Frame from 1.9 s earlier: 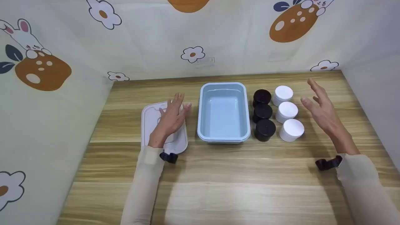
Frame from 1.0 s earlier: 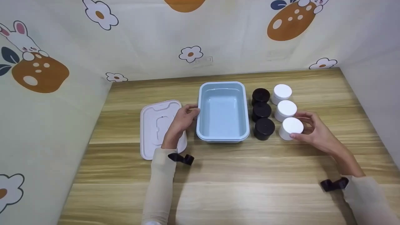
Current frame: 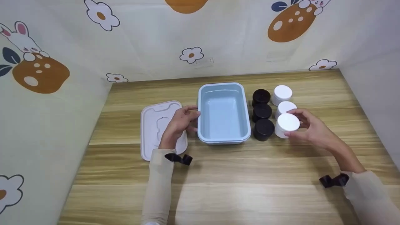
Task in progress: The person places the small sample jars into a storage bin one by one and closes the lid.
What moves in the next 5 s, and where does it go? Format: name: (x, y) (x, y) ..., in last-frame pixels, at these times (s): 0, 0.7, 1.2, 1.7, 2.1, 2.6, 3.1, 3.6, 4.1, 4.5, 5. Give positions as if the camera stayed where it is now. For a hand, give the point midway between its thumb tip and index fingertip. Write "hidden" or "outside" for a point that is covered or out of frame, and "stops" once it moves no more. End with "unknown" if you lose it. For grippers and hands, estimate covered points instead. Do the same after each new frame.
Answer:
white sample jar: (288, 125) (270, 102) (250, 89) (223, 87) (215, 93) (214, 99) stops
right hand: (284, 126) (267, 102) (247, 88) (220, 88) (213, 94) (212, 100) (212, 102) (217, 95) (249, 92) (275, 95) (288, 101)

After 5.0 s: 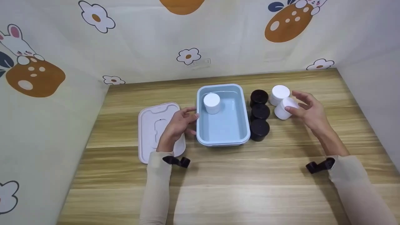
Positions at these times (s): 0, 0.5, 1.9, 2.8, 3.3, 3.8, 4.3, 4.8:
white sample jar: (286, 109) (286, 112) (268, 98) (235, 98) (219, 109) (215, 120) stops
right hand: (286, 101) (284, 107) (265, 97) (233, 97) (217, 109) (215, 121) (216, 119) (217, 118)

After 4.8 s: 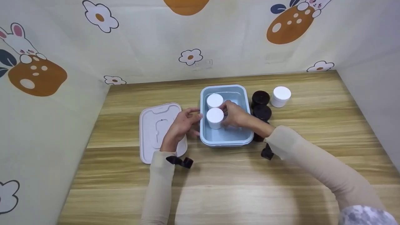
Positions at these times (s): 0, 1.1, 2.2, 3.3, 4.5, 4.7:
white sample jar: (281, 96) (281, 96) (281, 96) (281, 86) (236, 114) (231, 120)
right hand: (219, 119) (274, 86) (278, 94) (279, 84) (232, 115) (228, 123)

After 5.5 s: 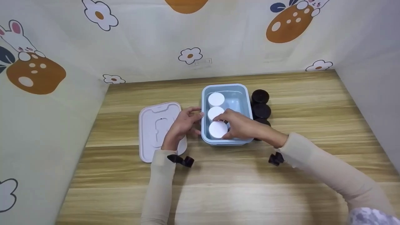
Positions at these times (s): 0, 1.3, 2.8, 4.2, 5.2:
black sample jar: (262, 128) (262, 128) (263, 129) (254, 98) (234, 95)
right hand: (215, 132) (247, 117) (259, 130) (250, 97) (231, 94)

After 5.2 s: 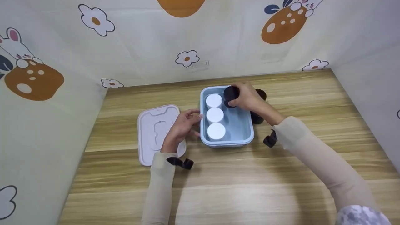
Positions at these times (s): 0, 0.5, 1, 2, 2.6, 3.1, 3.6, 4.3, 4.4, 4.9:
black sample jar: (257, 118) (257, 118) (257, 118) (257, 118) (257, 118) (260, 113) (260, 113) (263, 107) (263, 107) (251, 103)
right hand: (228, 96) (227, 99) (228, 101) (245, 98) (258, 106) (257, 111) (257, 112) (262, 105) (261, 104) (247, 103)

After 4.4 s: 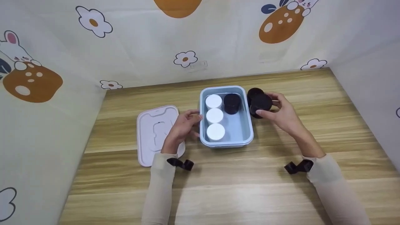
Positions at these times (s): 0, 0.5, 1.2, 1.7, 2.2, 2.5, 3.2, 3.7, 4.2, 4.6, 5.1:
black sample jar: (260, 106) (248, 102) (232, 110) (230, 114) (229, 115) stops
right hand: (259, 104) (246, 102) (229, 111) (228, 114) (231, 115) (231, 115) (242, 97) (255, 92) (253, 95) stops

